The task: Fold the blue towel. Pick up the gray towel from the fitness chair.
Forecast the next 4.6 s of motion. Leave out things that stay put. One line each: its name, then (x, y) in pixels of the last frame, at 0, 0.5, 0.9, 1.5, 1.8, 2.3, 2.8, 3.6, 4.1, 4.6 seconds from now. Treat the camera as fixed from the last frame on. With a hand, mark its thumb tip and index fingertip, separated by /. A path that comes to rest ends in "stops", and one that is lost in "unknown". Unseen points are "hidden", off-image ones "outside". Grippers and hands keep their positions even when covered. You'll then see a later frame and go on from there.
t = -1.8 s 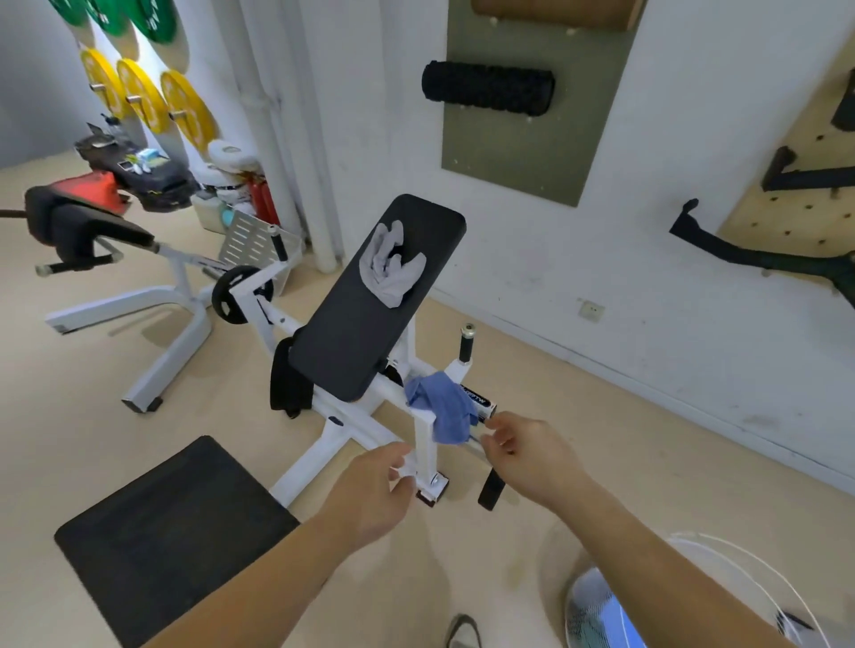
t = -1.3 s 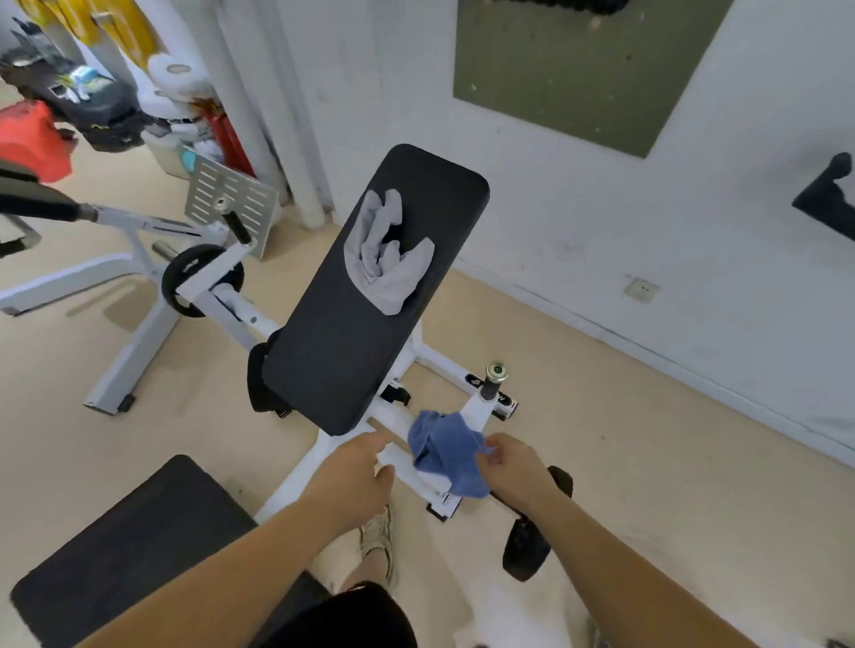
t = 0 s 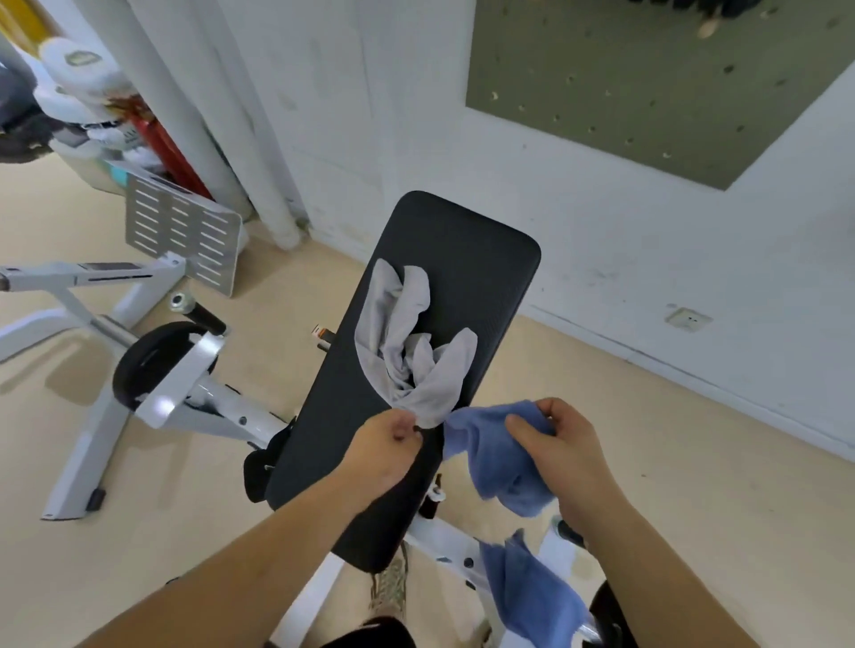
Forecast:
blue towel: (505, 454) (523, 472) (554, 543) (551, 562) (585, 602) outside outside (541, 510) (536, 482) (565, 529)
blue towel: (532, 595) (532, 595) (532, 595) (532, 595) (532, 595) (551, 631) (532, 642) (514, 595) (484, 481) (524, 538)
left hand: (414, 437)/(423, 438) (500, 464)/(495, 473) (561, 605)/(546, 586) (628, 606)/(625, 607) outside outside/(574, 627) (565, 645)/(557, 639) (574, 529)/(592, 528) (451, 375)/(449, 365) (461, 393)/(453, 399)
right hand: (514, 420)/(518, 423) (560, 435)/(557, 452) (627, 528)/(610, 538) outside/(678, 647) outside outside outside (603, 482)/(538, 487) (561, 447)/(532, 472) (620, 506)/(597, 502)

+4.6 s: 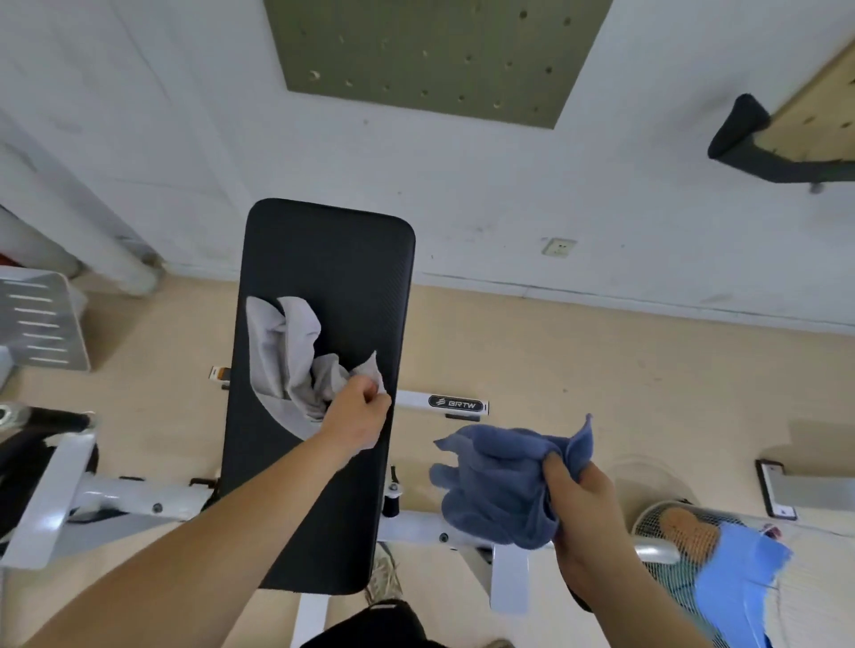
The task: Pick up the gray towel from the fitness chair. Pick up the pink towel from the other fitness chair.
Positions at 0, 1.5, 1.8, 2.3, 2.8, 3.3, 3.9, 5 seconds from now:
blue towel: (514, 474) outside outside outside outside outside outside outside
blue towel: (481, 505) outside outside outside outside outside outside outside
gray towel: (305, 371) outside outside outside outside outside outside outside
left hand: (381, 396)/(375, 406) outside outside outside outside outside outside outside
right hand: (547, 449)/(529, 452) outside outside outside outside outside outside outside

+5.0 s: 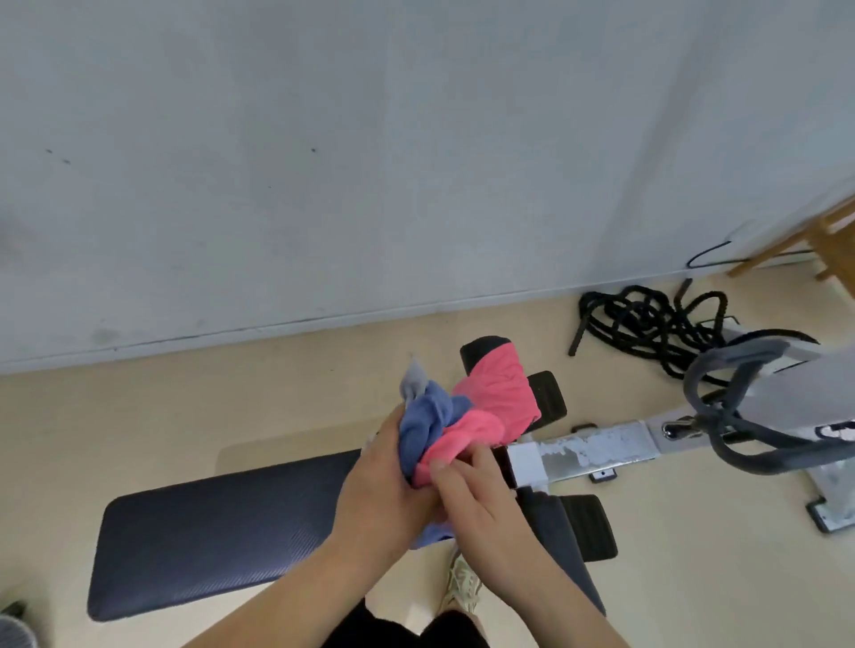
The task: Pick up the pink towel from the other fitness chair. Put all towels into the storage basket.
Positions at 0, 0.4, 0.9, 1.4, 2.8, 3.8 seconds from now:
blue towel: (427, 425) (384, 413) (377, 402) (254, 464) hidden outside
blue towel: (430, 532) (392, 498) (400, 472) (325, 511) hidden outside
gray towel: (413, 382) (369, 367) (358, 368) hidden hidden hidden
pink towel: (457, 444) (416, 447) (414, 442) (317, 457) outside outside
pink towel: (501, 389) (492, 394) (496, 409) (429, 413) outside outside
left hand: (452, 460)/(440, 407) (413, 422)/(395, 409) (400, 417)/(383, 401) (284, 445)/(249, 448) unknown
right hand: (428, 468)/(411, 498) (500, 416)/(491, 421) (488, 431)/(482, 415) (367, 367)/(371, 372) outside outside

